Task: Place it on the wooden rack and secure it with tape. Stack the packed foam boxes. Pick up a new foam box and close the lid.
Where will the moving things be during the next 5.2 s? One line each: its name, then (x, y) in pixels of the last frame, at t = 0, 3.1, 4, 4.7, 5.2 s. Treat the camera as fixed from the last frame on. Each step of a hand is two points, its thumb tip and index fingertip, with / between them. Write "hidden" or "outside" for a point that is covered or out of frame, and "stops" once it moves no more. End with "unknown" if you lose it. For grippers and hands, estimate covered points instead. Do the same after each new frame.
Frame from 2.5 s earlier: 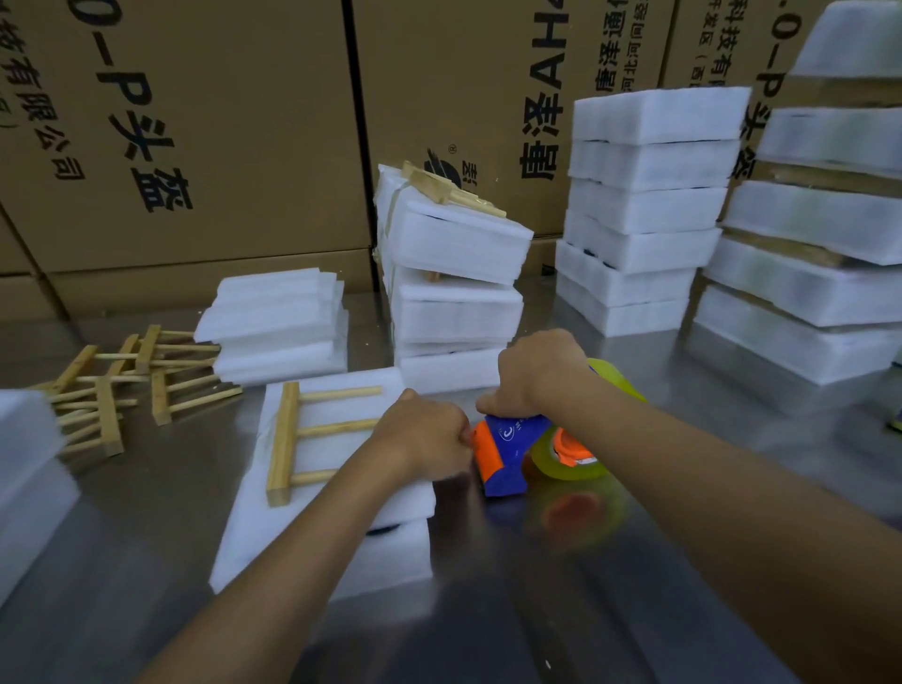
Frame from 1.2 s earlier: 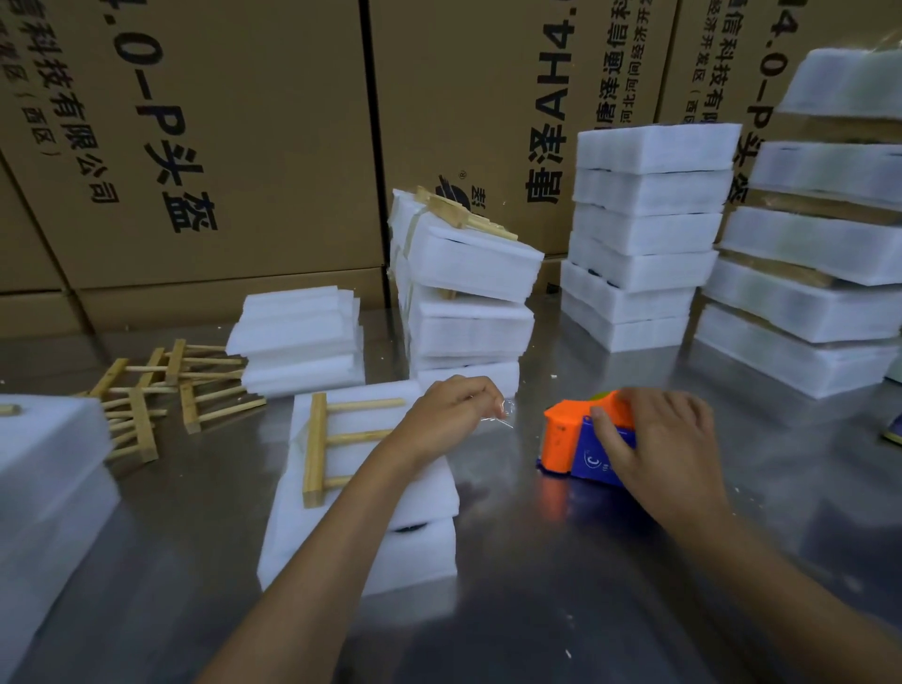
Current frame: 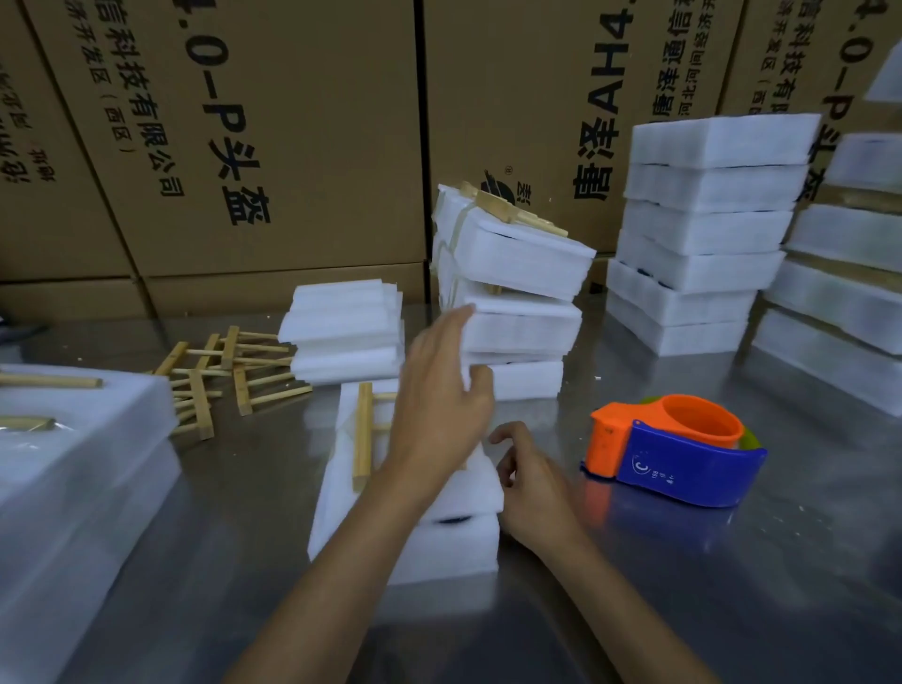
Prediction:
foam package with taped wooden rack: (406, 494) outside stops
white foam tray of glass cups: (722, 142) (722, 142) (740, 136) (710, 96) (481, 126)
left hand: (474, 360)/(475, 297) (313, 438)/(328, 434) (723, 181)/(668, 124) (661, 138)/(643, 105) (383, 163)/(380, 166)
right hand: (471, 470)/(489, 443) (344, 394)/(343, 380) (785, 147)/(815, 135) (779, 29)/(798, 68) (543, 172)/(541, 168)

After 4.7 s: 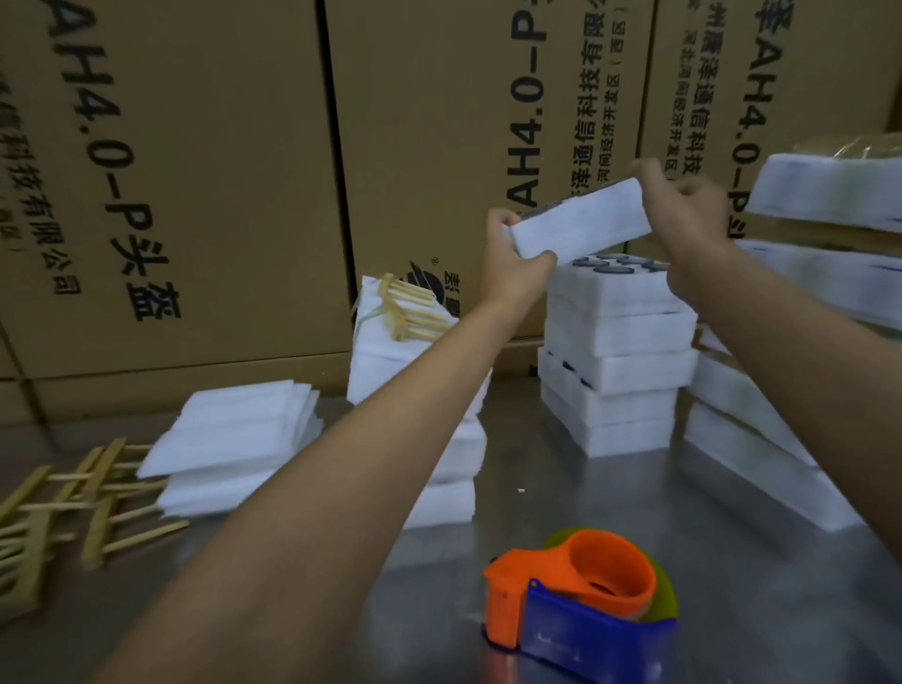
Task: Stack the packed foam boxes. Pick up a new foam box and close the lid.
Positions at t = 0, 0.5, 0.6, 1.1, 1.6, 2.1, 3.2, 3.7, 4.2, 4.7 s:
white foam tray of glass cups: (582, 221) (208, 317) (160, 439) outside outside stops
thin white foam lid sheet: hidden hidden hidden (141, 477) (215, 434) (193, 511) outside stops
three-peg wooden rack: (120, 529) (120, 529) (120, 529) (120, 529) hidden hidden (125, 538) (82, 549) (72, 530) (223, 627)
left hand: (544, 258)/(523, 226) (121, 354)/(145, 343) (64, 397)/(150, 380) (180, 663)/(169, 639) (166, 488)/(181, 430) (126, 588)/(161, 524) (124, 551)/(115, 543) (52, 569)/(56, 532) (21, 445)/(22, 427) (203, 556)/(231, 519)
right hand: (639, 162)/(663, 197) (369, 331)/(380, 317) (313, 420)/(315, 402) outside (395, 582)/(379, 620) (400, 583)/(382, 619) (397, 595)/(373, 624) stops

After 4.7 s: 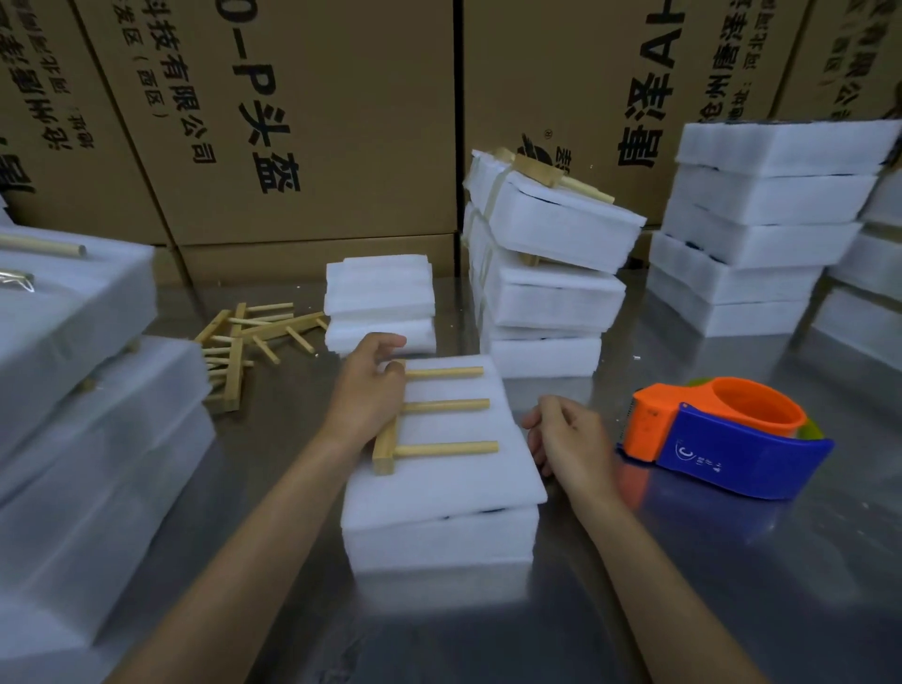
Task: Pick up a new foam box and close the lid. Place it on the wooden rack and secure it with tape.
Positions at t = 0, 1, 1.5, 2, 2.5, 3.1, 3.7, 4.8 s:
orange and blue tape dispenser: (726, 437) (745, 413) (678, 416) (644, 432) (661, 422) (647, 433) (675, 372) (637, 424)
left hand: (390, 360)/(406, 337) (597, 367)/(592, 327) (567, 381)/(575, 392) (522, 372)/(533, 379) (386, 350)/(393, 358) (398, 353)/(377, 373) (317, 304)/(281, 333) (373, 446)/(368, 402)
right hand: (546, 413)/(527, 430) (811, 344)/(802, 411) (721, 335)/(728, 403) (590, 334)/(588, 388) (604, 331)/(604, 371) (590, 352)/(646, 410) (599, 287)/(660, 349) (554, 357)/(634, 378)

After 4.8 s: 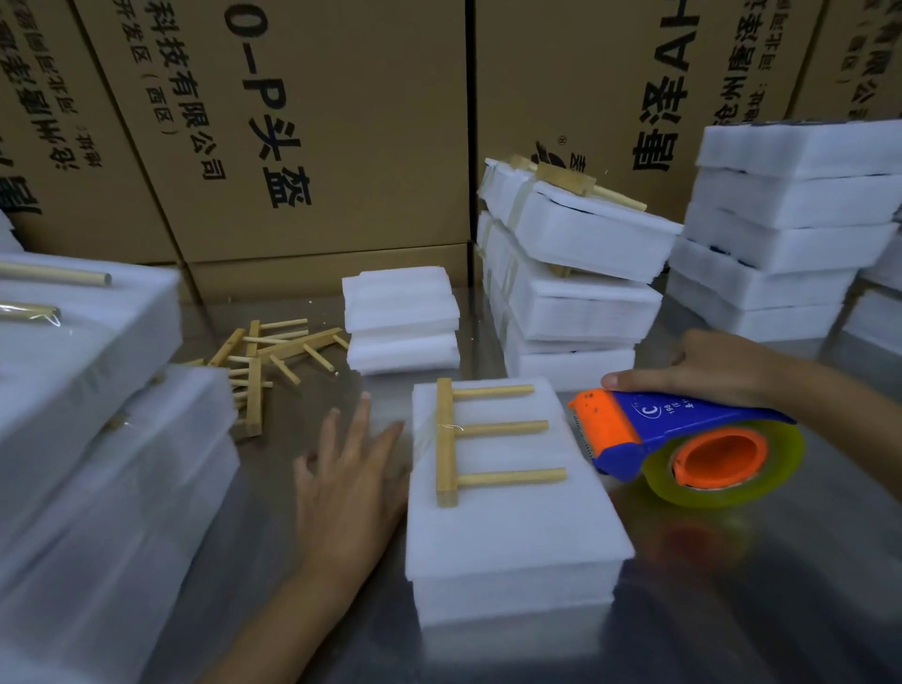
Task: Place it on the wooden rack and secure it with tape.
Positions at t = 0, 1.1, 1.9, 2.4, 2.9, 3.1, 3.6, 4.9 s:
orange and blue tape dispenser: (691, 443) (712, 440) (792, 447) (845, 451) (811, 456) (794, 462) (812, 462) (850, 481)
left hand: (408, 472)/(399, 425) (548, 394)/(534, 359) (551, 392)/(532, 357) (574, 390)/(566, 385) (676, 432)/(644, 452) (677, 441)/(643, 454) (676, 367)/(665, 396) (642, 385)/(663, 414)
right hand: (601, 375)/(686, 395) (631, 363)/(681, 399) unknown

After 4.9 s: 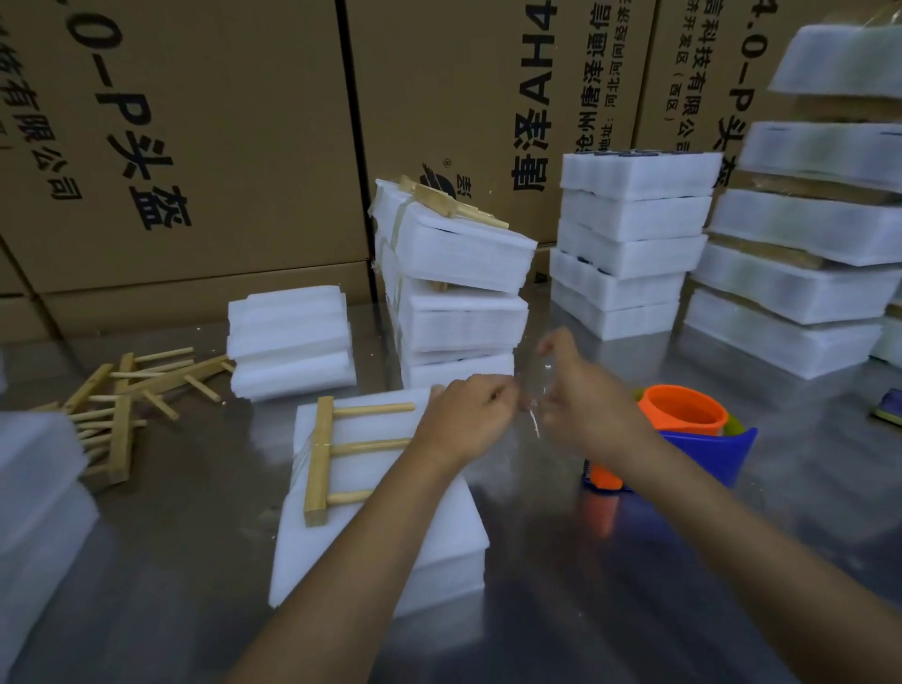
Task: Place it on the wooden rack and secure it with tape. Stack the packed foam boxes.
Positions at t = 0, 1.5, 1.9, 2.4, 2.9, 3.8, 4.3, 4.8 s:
white foam tray of glass cups: (437, 581) (340, 555) (340, 599) (359, 572) (587, 458) (661, 381) (652, 379) (652, 379)
thin white foam lid sheet: (374, 494) (300, 477) (329, 485) (356, 449) (574, 367) (654, 345) (643, 340) (643, 340)
three-peg wooden rack: (338, 451) (269, 448) (292, 439) (321, 399) (523, 332) (644, 325) stops
white foam tray of glass cups: (640, 173) (640, 173) (640, 173) (640, 173) (640, 173) (640, 173) (652, 168) (665, 116)
left hand: (506, 386)/(527, 410) (282, 455)/(292, 420) (277, 441)/(256, 389) (274, 422)/(332, 420) (480, 355)/(504, 364) (592, 322)/(557, 307) (644, 194)/(637, 152) (605, 172)/(611, 126)
right hand: (543, 399)/(541, 355) (394, 432)/(383, 435) (371, 424)/(355, 430) (407, 395)/(377, 408) (604, 328)/(575, 347) (682, 264)/(700, 289) (692, 149)/(707, 155) (705, 92)/(701, 112)

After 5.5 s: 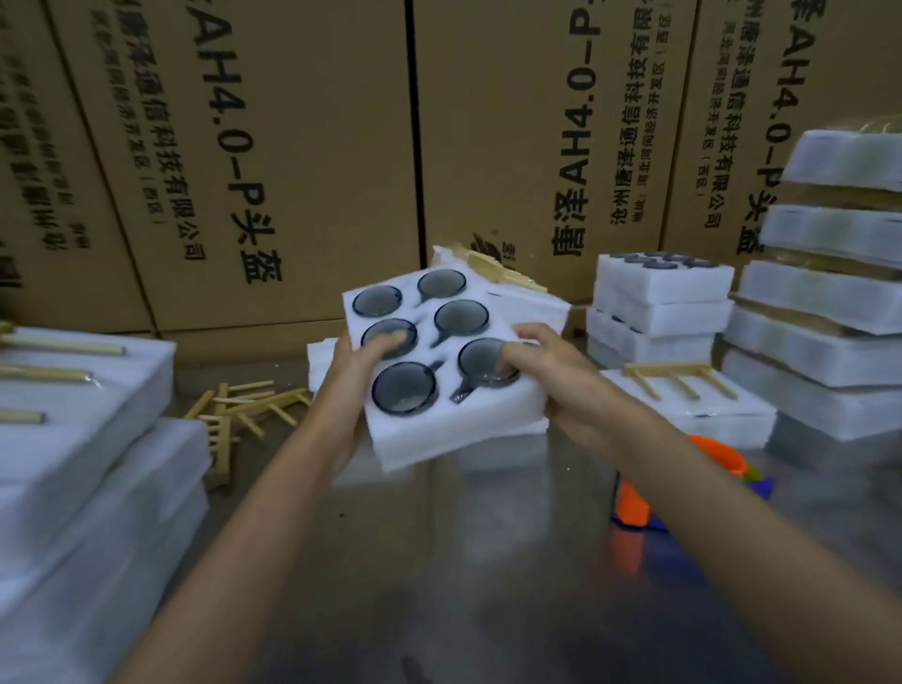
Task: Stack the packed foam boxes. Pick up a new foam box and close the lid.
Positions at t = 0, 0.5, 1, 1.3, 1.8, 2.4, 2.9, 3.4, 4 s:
white foam tray of glass cups: (441, 360) (407, 510) (416, 559) stops
thin white foam lid sheet: (355, 360) (355, 360) (359, 358) (359, 345) (402, 467) (409, 486) stops
three-peg wooden rack: hidden (219, 444) (219, 444) (219, 444) (219, 444) (219, 444) (279, 425) (314, 393) (388, 451)
left hand: (402, 335)/(399, 325) (374, 485)/(377, 462) (338, 390)/(323, 348) (330, 377)/(333, 358) (367, 528)/(379, 513) (271, 464)/(254, 460) (267, 417)/(268, 390) (301, 339)/(315, 316) (349, 375)/(345, 360)
right hand: (495, 365)/(492, 346) (444, 478)/(466, 487) (474, 451)/(466, 462) (478, 450)/(469, 461) (472, 438)/(469, 429) (449, 462)/(453, 430) (446, 457)/(451, 425) (433, 465)/(433, 446) (427, 425)/(407, 422)

